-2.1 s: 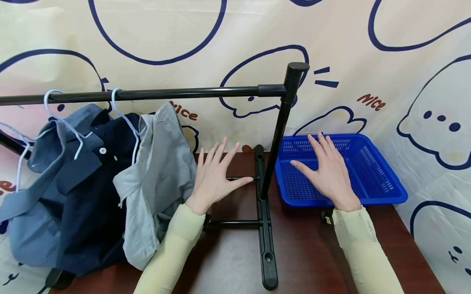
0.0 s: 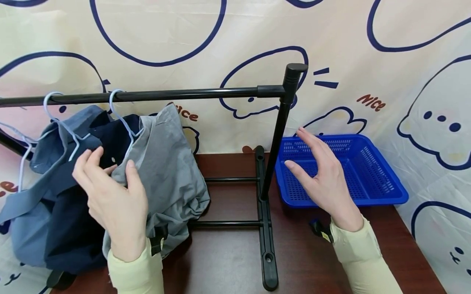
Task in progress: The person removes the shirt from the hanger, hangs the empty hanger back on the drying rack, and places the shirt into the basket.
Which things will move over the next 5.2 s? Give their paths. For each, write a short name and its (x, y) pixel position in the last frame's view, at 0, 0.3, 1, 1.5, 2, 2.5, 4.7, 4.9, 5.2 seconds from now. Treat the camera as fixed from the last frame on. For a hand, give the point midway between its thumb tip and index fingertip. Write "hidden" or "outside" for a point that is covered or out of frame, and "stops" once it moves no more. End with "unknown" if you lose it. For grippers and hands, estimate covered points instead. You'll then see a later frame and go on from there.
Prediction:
gray shirt: (163, 180) (164, 180) (160, 177) (166, 173) (182, 184) (193, 199) (295, 175) (289, 186) (280, 209)
light blue plastic hanger: (133, 138) (132, 138) (126, 134) (133, 134) (160, 159) (173, 182) (370, 118) (347, 135) (313, 154)
left hand: (113, 155) (118, 159) (109, 153) (112, 154) (135, 169) (142, 189) (193, 150) (199, 161) (213, 173)
right hand: (287, 147) (285, 151) (280, 153) (280, 154) (284, 157) (275, 166) unknown

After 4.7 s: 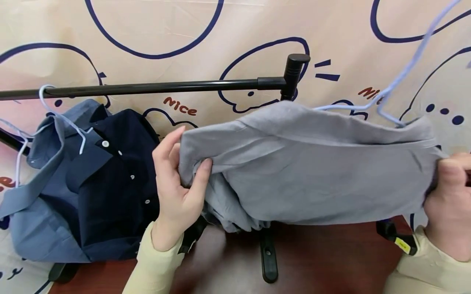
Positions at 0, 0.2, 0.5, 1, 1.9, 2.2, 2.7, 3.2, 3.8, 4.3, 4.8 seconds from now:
gray shirt: (298, 170) (291, 181) (280, 204) (272, 218) (271, 220) (271, 220) (271, 219) (270, 222) (270, 226) (270, 226) (273, 222)
light blue plastic hanger: (375, 110) (351, 129) (314, 149) (276, 170) (273, 171) (272, 170) (272, 167) (276, 170) (296, 179) (296, 180) (304, 176)
left hand: (191, 145) (198, 156) (212, 168) (223, 179) (227, 184) (227, 184) (229, 180) (233, 182) (252, 191) (252, 192) (247, 187)

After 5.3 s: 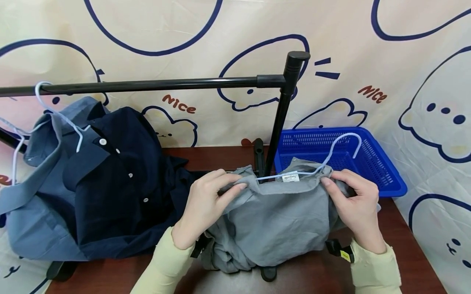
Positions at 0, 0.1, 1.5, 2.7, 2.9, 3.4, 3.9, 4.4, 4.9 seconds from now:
gray shirt: (272, 219) (273, 217) (276, 213) stops
light blue plastic hanger: (319, 171) (323, 170) (333, 160) (345, 160) (347, 160) (347, 158) (340, 158) (341, 154) (337, 156)
left hand: (239, 184) (236, 185) (225, 188) (222, 199) (221, 197) (223, 193) (226, 184) (229, 193) (236, 197)
right hand: (321, 178) (324, 176) (332, 176) (344, 173) (346, 173) (347, 171) (339, 172) (341, 168) (340, 167)

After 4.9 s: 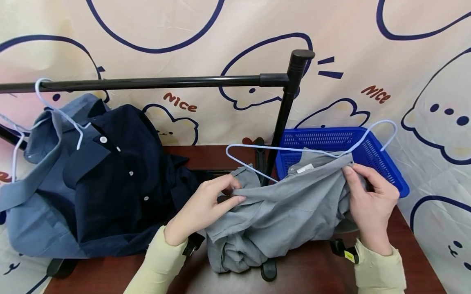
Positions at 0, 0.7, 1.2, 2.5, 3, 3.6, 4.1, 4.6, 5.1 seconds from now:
gray shirt: (277, 214) (260, 224) (255, 224) (253, 224) (253, 226) (251, 227) stops
light blue plastic hanger: (340, 157) (275, 172) (270, 172) (262, 173) (254, 176) (249, 179) (236, 182) (212, 178) (177, 173)
left hand: (237, 197) (244, 194) (230, 176) (220, 162) (241, 170) (245, 177) (235, 174) (213, 163) (176, 156)
right hand: (343, 168) (285, 180) (278, 181) (271, 182) (261, 185) (255, 188) (258, 191) (264, 195) (272, 200)

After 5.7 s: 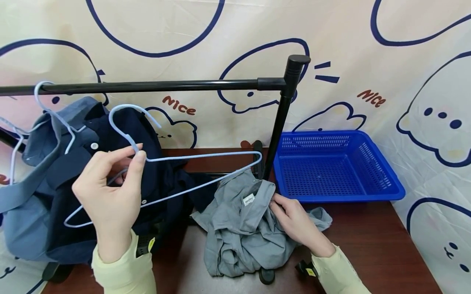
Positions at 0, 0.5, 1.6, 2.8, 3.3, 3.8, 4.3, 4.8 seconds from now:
light blue plastic hanger: (146, 169) (145, 159) (135, 146) (124, 134) (119, 123) (134, 132) (135, 133) (118, 133)
left hand: (133, 149) (132, 141) (121, 131) (110, 121) (105, 109) (120, 117) (121, 120) (103, 122)
right hand: (265, 207) (248, 214) (262, 164) (215, 81) stops

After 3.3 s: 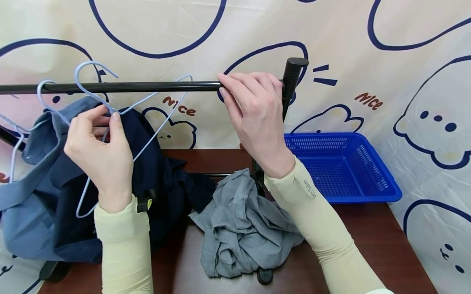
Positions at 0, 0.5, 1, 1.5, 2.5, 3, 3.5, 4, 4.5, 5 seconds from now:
light blue plastic hanger: (120, 123) (134, 132) (135, 132) (118, 133) (121, 138) stops
left hand: (106, 108) (121, 116) (122, 120) (104, 121) (96, 111) (142, 122) (187, 146) (213, 170) (235, 218) (237, 219)

